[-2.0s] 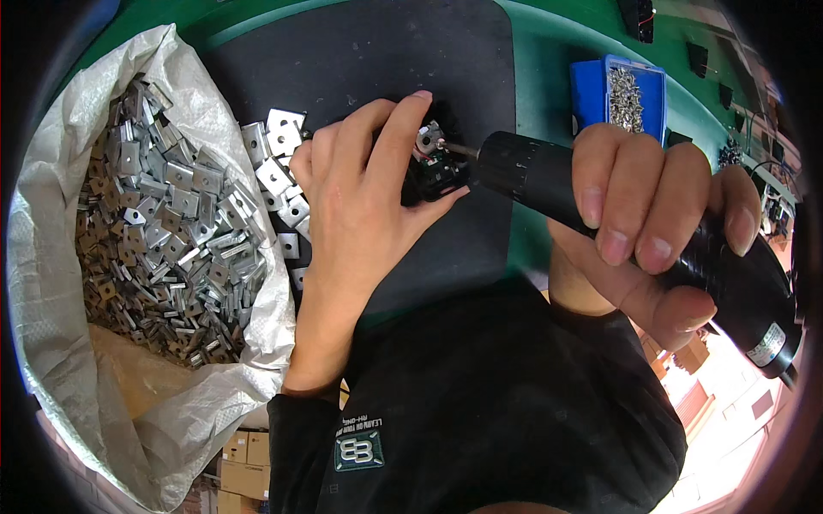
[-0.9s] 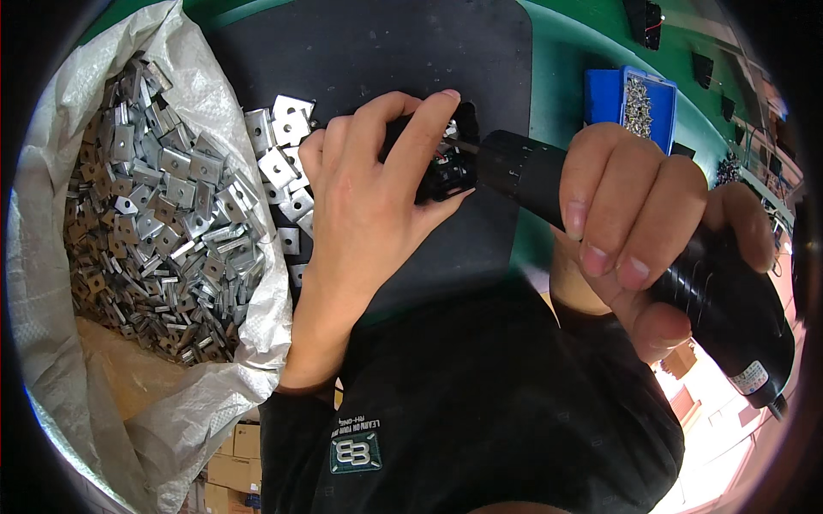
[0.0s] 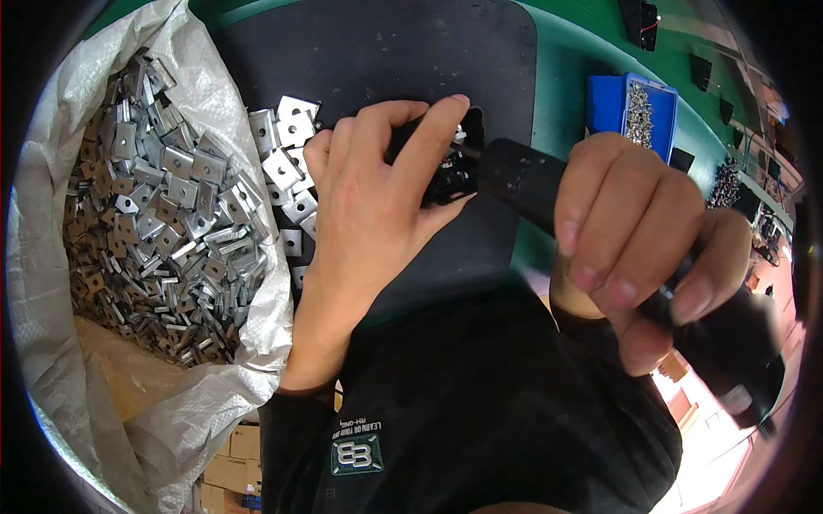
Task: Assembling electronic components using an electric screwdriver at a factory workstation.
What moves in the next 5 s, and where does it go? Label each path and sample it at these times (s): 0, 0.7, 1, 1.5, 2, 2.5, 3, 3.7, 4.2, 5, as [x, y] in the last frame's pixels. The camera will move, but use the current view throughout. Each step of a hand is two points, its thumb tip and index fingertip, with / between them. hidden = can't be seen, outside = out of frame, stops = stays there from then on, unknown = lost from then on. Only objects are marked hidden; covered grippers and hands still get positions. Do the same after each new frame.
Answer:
black electric screwdriver: [637, 244] [700, 290] [719, 298] [718, 288] [749, 212] [738, 194] [738, 226] [725, 252] [719, 271] [716, 289]
black plastic housing: [445, 157] [448, 152] [554, 30] outside stops
black plastic housing: hidden hidden outside outside outside [438, 129] [438, 129] [438, 129] [438, 129] [453, 144]
square metal plate: hidden hidden hidden hidden hidden [403, 191] [389, 196] [423, 171] [434, 120] [454, 131]
left hand: [456, 191]/[462, 108] [453, 190]/[454, 101] [525, 73]/outside unknown

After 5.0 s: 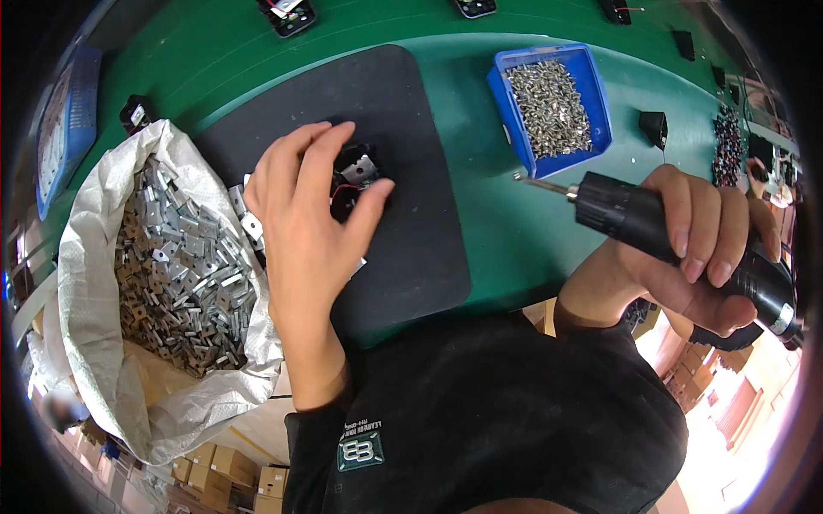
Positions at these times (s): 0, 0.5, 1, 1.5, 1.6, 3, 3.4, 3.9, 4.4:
black electric screwdriver: [688, 244] [656, 280] [644, 279] [614, 242] [619, 243] [586, 233] [595, 210] [620, 215] [615, 212]
black plastic housing: [356, 180] [360, 172] [360, 172] [360, 172] [360, 172] [402, 168] [415, 168] [445, 176] [446, 178]
square metal plate: [360, 170] [361, 168] [361, 168] [361, 168] [361, 168] [407, 156] [427, 160] [451, 167] [450, 167]
left hand: [381, 189]/[354, 138] [477, 248]/[473, 221] [464, 247]/[456, 232] [454, 246]/[444, 221] [460, 252]/[450, 221] [395, 218]/[371, 140] [421, 210]/[418, 106] [426, 233]/[429, 134] [442, 220]/[459, 114]
right hand: [732, 336]/[766, 258] [699, 383]/[746, 300] [677, 384]/[729, 295] [676, 345]/[708, 229] [683, 337]/[711, 222] [664, 333]/[690, 198] [680, 312]/[704, 177] [688, 307]/[714, 192] [677, 297]/[702, 183]

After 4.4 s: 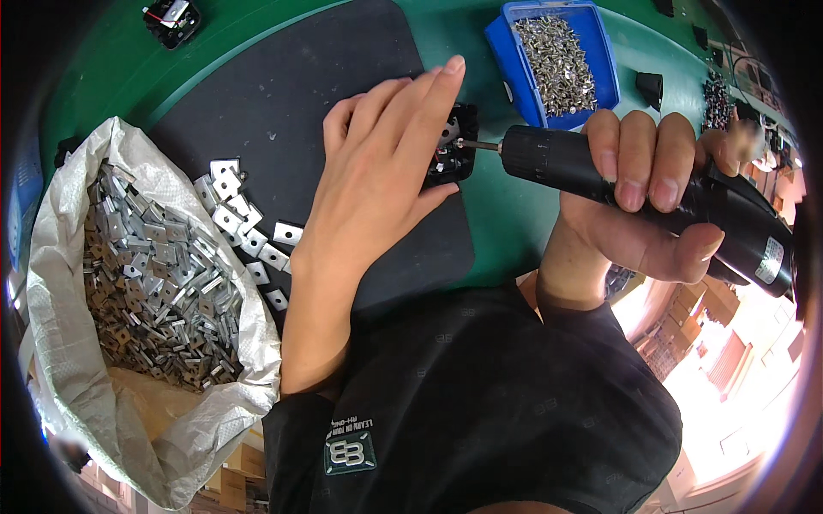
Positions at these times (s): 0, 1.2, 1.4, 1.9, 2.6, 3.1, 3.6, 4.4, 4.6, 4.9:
black electric screwdriver: [649, 188] [631, 198] [626, 213] [622, 211] [616, 206] [704, 265] [704, 165] [705, 185] [710, 191] [705, 225]
black plastic housing: [446, 144] [454, 148] [455, 149] [454, 149] [453, 150] [451, 153] [230, 40] [199, 43] [192, 44] [192, 44]
black plastic housing: hidden hidden hidden hidden hidden outside outside outside [316, 77] [363, 153]
square metal plate: [449, 131] hidden hidden hidden hidden hidden [224, 34] [205, 34] stops
left hand: [438, 189]/[460, 71] [453, 179]/[463, 103] [453, 178]/[465, 108] [452, 181]/[465, 108] [455, 183]/[463, 109] [449, 187]/[463, 106] [268, 49]/[198, 4] [306, 23]/outside [345, 103]/[286, 55] [386, 178]/[352, 152]
right hand: [709, 279]/[739, 169] [667, 312]/[719, 189] [646, 325]/[704, 227] [633, 336]/[702, 237] [625, 334]/[696, 227] [693, 388]/[763, 342] [728, 202]/[742, 136] [736, 262]/[758, 185] [743, 260]/[760, 194] [745, 289]/[765, 225]

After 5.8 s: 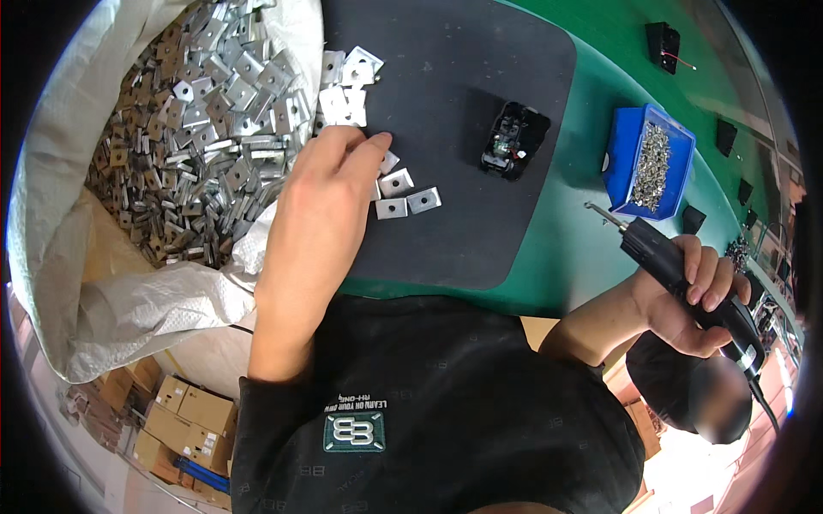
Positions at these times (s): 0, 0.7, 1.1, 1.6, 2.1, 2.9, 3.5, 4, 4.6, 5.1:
black electric screwdriver: [694, 289] [680, 305] [670, 296] [663, 303] [663, 307] [665, 322] [660, 316] [667, 297] [652, 268] [645, 263]
black plastic housing: [514, 140] [514, 140] [514, 140] [500, 154] [497, 157] [509, 148] [509, 148] [498, 162] [502, 172] [506, 174]
square metal plate: [387, 162] [503, 131] [498, 130] [496, 145] [500, 147] [509, 138] [509, 138] [499, 151] [511, 162] [514, 163]
left hand: [366, 171]/[379, 138] [484, 133]/[495, 118] [480, 134]/[500, 112] [482, 148]/[507, 109] [485, 140]/[505, 109] [522, 261]/[535, 234] [520, 269]/[525, 227] [468, 192]/[516, 114] [476, 198]/[527, 141] [470, 202]/[526, 139]
right hand: [718, 355]/[745, 301] [692, 374]/[728, 311] [678, 366]/[713, 303] [674, 376]/[715, 311] [671, 384]/[715, 318] [689, 408]/[727, 352] [683, 409]/[724, 352] [677, 391]/[718, 334] [658, 372]/[708, 307] [657, 368]/[701, 310]

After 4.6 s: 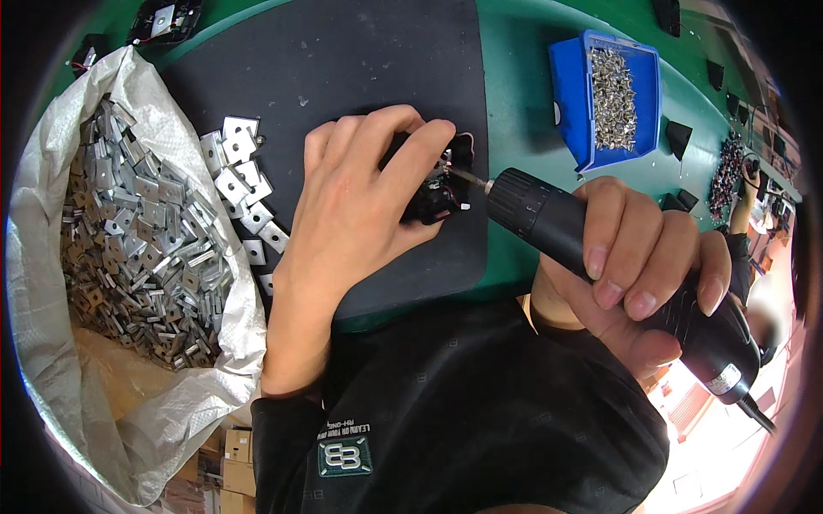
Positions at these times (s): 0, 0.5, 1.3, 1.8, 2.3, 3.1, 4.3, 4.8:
black electric screwdriver: [630, 267] [620, 262] [612, 266] [621, 271] [697, 320] [709, 268] [677, 257] [676, 256]
black plastic housing: [435, 177] [441, 176] [438, 176] [437, 171] [437, 99] hidden hidden hidden
black plastic housing: hidden hidden hidden hidden outside outside [390, 143] [390, 143]
square metal plate: [441, 162] [446, 161] hidden hidden [429, 86] hidden hidden hidden
square metal plate: hidden hidden hidden hidden hidden hidden [338, 251] [365, 190]
left hand: [421, 208]/[448, 134] [417, 214]/[448, 130] [425, 210]/[452, 139] [427, 203]/[449, 129] [448, 139]/[424, 35] outside [334, 241]/[316, 223] [351, 209]/[330, 197]
right hand: [646, 394]/[707, 311] [644, 392]/[698, 318] [618, 400]/[690, 336] [611, 395]/[674, 338] [684, 391]/[745, 334] [701, 294]/[725, 228] [704, 334]/[743, 248] [701, 335]/[736, 246]

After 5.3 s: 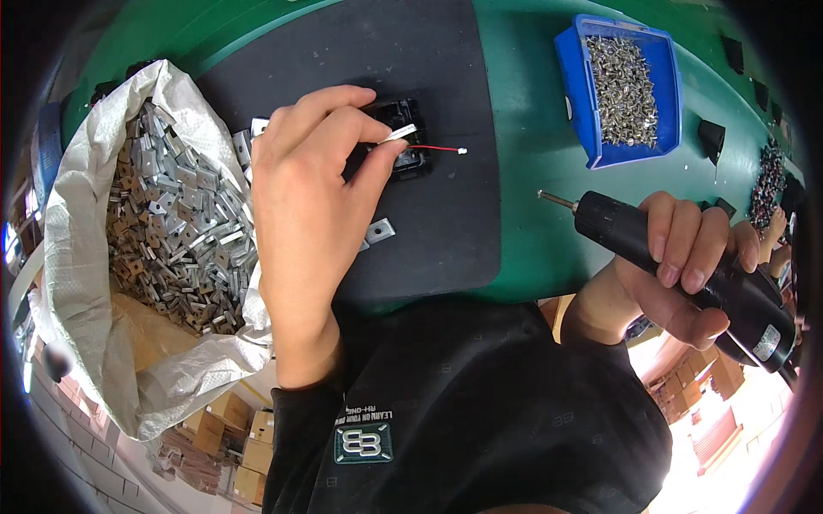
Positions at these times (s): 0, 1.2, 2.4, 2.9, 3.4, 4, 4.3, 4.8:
black electric screwdriver: [688, 266] [658, 342] [645, 301] [597, 272] [590, 261] [577, 269] [567, 265] [568, 271]
black plastic housing: [392, 139] [392, 139] [427, 169] [434, 179] stops
square metal plate: [399, 134] [398, 138] [424, 154] [437, 167] hidden hidden hidden hidden
left hand: [382, 143]/[370, 132] [483, 256]/[483, 226] [420, 200]/[418, 121] [432, 215]/[435, 131] [434, 212]/[439, 133] [440, 212]/[445, 139] stops
right hand: [708, 358]/[757, 261] [669, 456]/[720, 415] [665, 441]/[725, 379] [604, 445]/[685, 366] [598, 436]/[662, 352] [574, 429]/[634, 391] [571, 429]/[632, 382] [569, 426]/[607, 392]

